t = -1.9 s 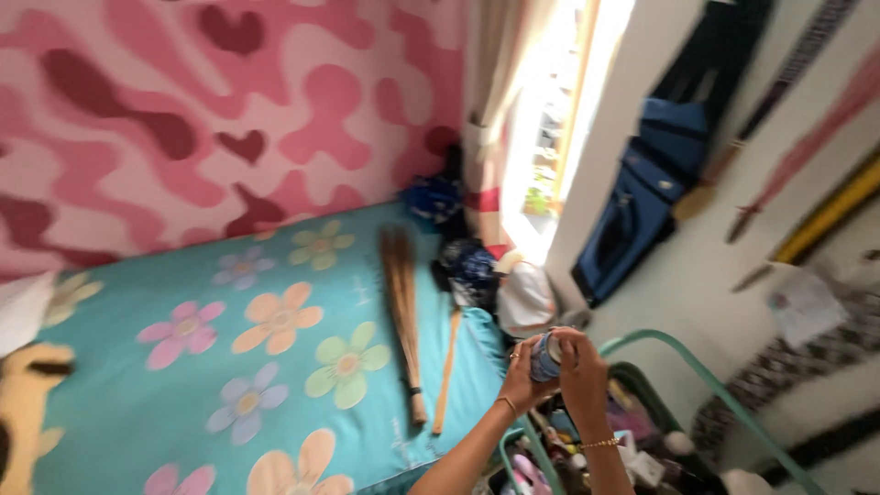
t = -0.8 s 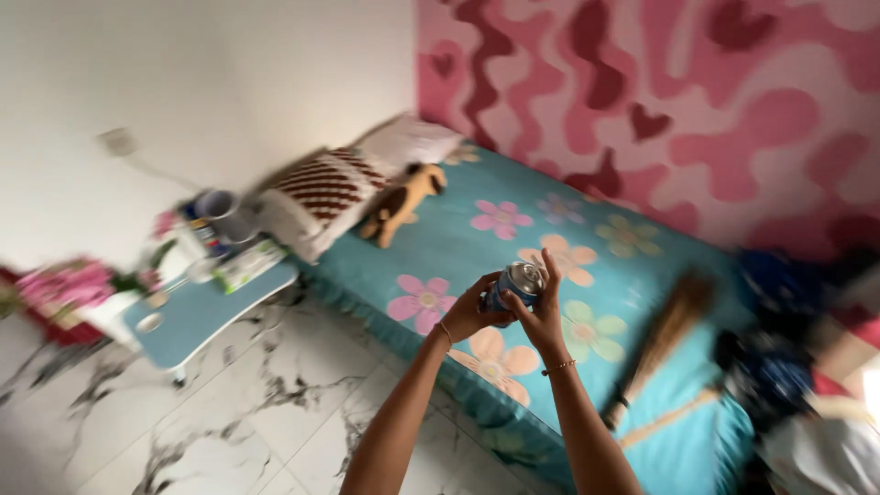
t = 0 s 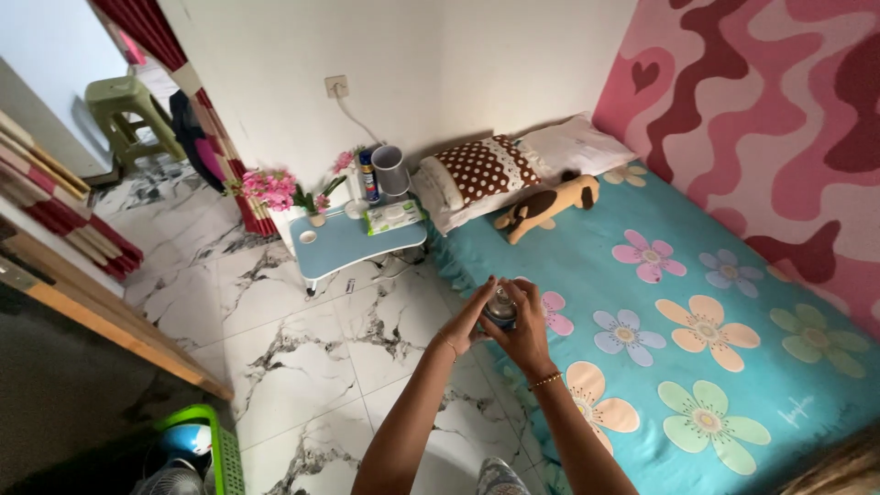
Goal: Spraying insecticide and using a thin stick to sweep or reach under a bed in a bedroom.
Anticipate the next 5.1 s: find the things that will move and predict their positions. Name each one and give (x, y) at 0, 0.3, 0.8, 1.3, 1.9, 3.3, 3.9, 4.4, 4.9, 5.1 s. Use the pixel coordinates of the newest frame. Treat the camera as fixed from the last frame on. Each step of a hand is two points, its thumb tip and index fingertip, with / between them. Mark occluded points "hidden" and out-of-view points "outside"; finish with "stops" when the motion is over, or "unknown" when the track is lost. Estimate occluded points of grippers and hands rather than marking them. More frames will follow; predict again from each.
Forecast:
blue aerosol spray can: (500, 308) (472, 278) (420, 208) (413, 185) (422, 178) (428, 161) (446, 183) (470, 209) (502, 258) (523, 287)
left hand: (489, 281)/(499, 278) (467, 254)/(472, 258) (414, 190)/(418, 194) (403, 164)/(407, 172) (418, 158)/(419, 166) (412, 161)/(429, 162) (438, 186)/(453, 186) (461, 209)/(477, 212) (490, 252)/(511, 259) (511, 279)/(531, 287)
right hand: (481, 318)/(504, 279) (455, 282)/(471, 245) (406, 209)/(419, 179) (401, 189)/(408, 161) (408, 180)/(420, 153) (410, 159)/(431, 135) (424, 176)/(448, 154) (448, 203)/(473, 182) (480, 254)/(508, 232) (500, 281)/(534, 263)

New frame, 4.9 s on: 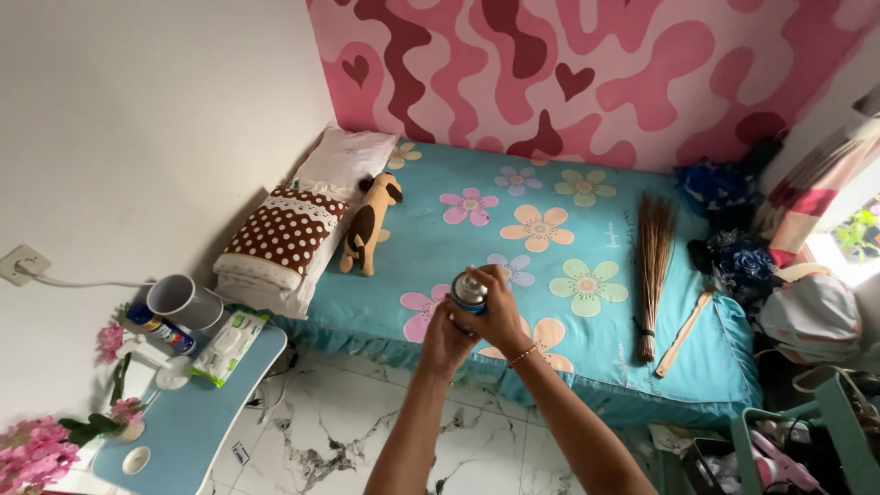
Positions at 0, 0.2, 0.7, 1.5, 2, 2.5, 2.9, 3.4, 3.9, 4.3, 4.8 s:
blue aerosol spray can: (469, 294) (510, 304) (597, 318) (776, 418) (772, 425) (709, 389) (682, 351) (659, 330) (639, 325) (634, 328) (623, 332)
left hand: (445, 298)/(466, 289) (487, 306)/(505, 298) (569, 310)/(590, 309) (746, 391)/(773, 400) (735, 400)/(759, 407) (675, 373)/(692, 368) (652, 343)/(667, 336) (626, 328)/(643, 323) (608, 328)/(620, 317) (602, 330)/(613, 320) (595, 334)/(601, 320)
right hand: (452, 307)/(469, 266) (491, 317)/(514, 276) (574, 323)/(613, 291) (753, 402)/(832, 399) (746, 414)/(823, 406) (688, 388)/(741, 365) (667, 357)/(711, 326) (646, 338)/(678, 300) (628, 336)/(656, 295) (624, 338)/(649, 298) (611, 341)/(632, 303)

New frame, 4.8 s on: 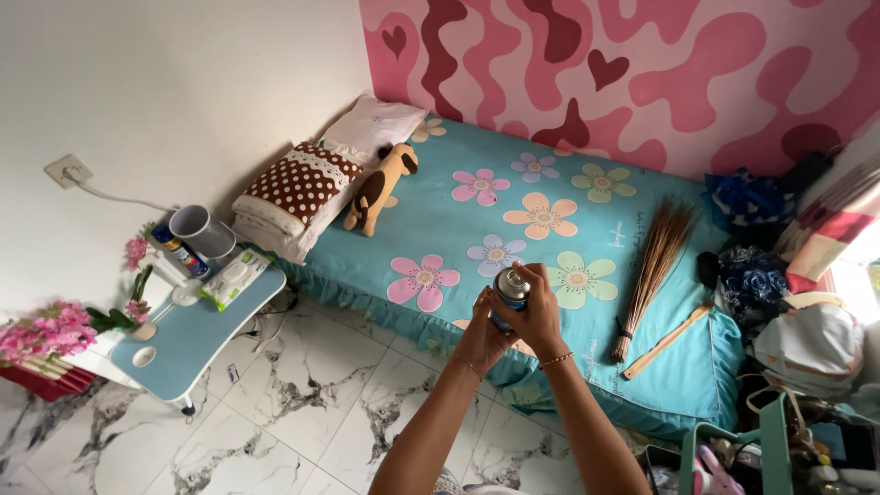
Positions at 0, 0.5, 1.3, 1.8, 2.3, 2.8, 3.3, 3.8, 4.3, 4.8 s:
blue aerosol spray can: (510, 292) (505, 291) (451, 287) (371, 274) (286, 267) (227, 270) (191, 278) (163, 296) (159, 306) (165, 303)
left hand: (488, 290)/(503, 282) (481, 291)/(495, 281) (430, 289)/(443, 279) (352, 277)/(370, 271) (275, 274)/(289, 266) (217, 281)/(237, 269) (178, 290)/(200, 275) (147, 308)/(176, 290) (143, 319)/(172, 302) (147, 312)/(172, 298)
right hand: (491, 295)/(514, 263) (483, 296)/(511, 260) (434, 294)/(456, 257) (350, 278)/(370, 242) (261, 274)/(278, 233) (199, 282)/(209, 239) (164, 293)/(170, 249) (136, 313)/(140, 269) (130, 324)/(134, 279) (141, 321)/(150, 273)

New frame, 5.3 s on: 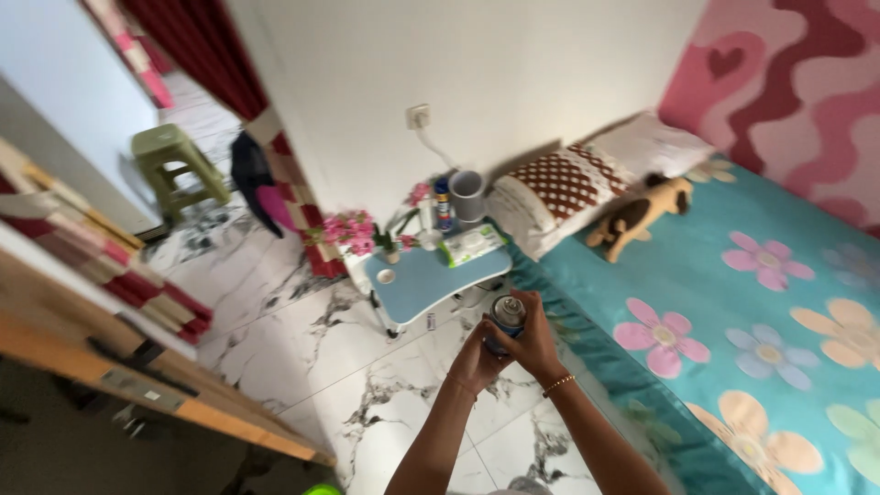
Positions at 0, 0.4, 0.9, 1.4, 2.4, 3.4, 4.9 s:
blue aerosol spray can: (506, 318) (560, 346) (620, 389) (648, 489) outside outside outside
left hand: (487, 319)/(502, 311) (537, 339)/(555, 339) (592, 377)/(613, 381) (615, 471)/(629, 466) outside outside outside
right hand: (487, 327)/(514, 290) (537, 346)/(573, 316) (591, 388)/(638, 365) (620, 489)/(675, 468) outside outside outside

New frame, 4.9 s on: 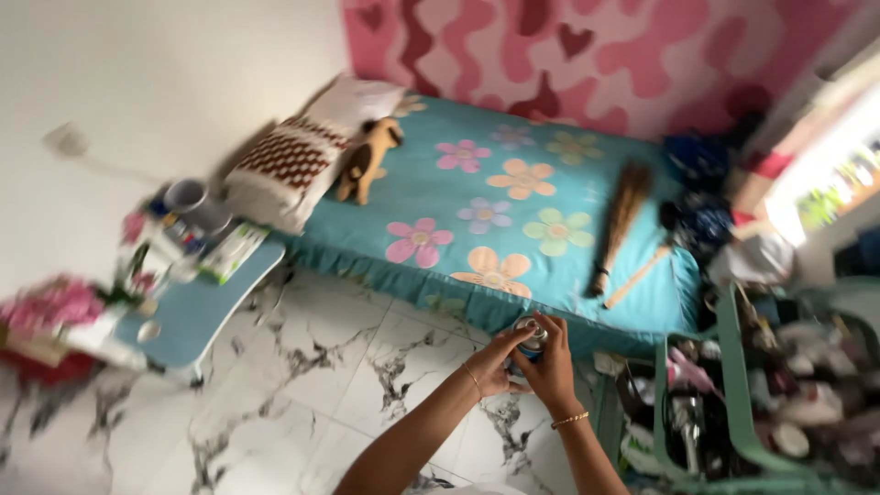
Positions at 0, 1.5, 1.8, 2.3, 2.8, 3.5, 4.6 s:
blue aerosol spray can: (529, 338) (632, 408) (626, 401) (626, 397) (620, 400) (600, 397) (528, 364)
left hand: (530, 327)/(537, 325) (641, 386)/(632, 381) (635, 376)/(645, 387) (630, 374)/(636, 381) (630, 378)/(635, 377) (605, 374)/(614, 377) (526, 340)/(532, 341)
right hand: (509, 346)/(536, 311) (605, 402)/(654, 381) (602, 396)/(646, 373) (600, 394)/(644, 368) (596, 391)/(643, 372) (575, 392)/(619, 369) (510, 366)/(536, 331)

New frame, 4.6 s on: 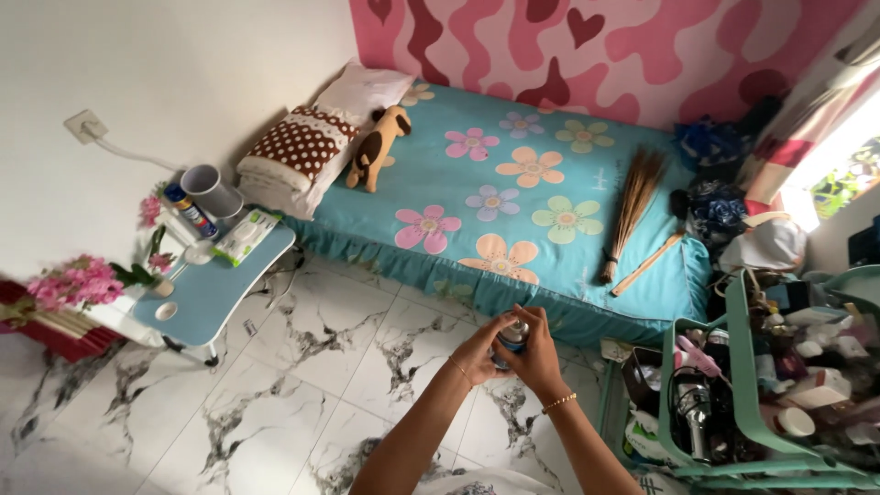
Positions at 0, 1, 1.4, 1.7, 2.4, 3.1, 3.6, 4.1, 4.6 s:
blue aerosol spray can: (512, 338) (509, 331) (500, 326) (493, 326) (449, 317) (367, 298) (300, 290) (255, 301) (245, 306)
left hand: (509, 315)/(519, 319) (505, 303)/(516, 308) (499, 300)/(509, 310) (491, 299)/(504, 312) (423, 315)/(455, 310) (355, 296)/(372, 285) (292, 296)/(305, 281) (240, 310)/(253, 292) (234, 313)/(247, 297)
right hand: (494, 340)/(518, 305) (488, 334)/(512, 300) (481, 331)/(503, 300) (474, 331)/(496, 297) (433, 331)/(446, 287) (357, 313)/(354, 273) (293, 303)/(278, 268) (253, 311)/(226, 281) (242, 315)/(224, 294)

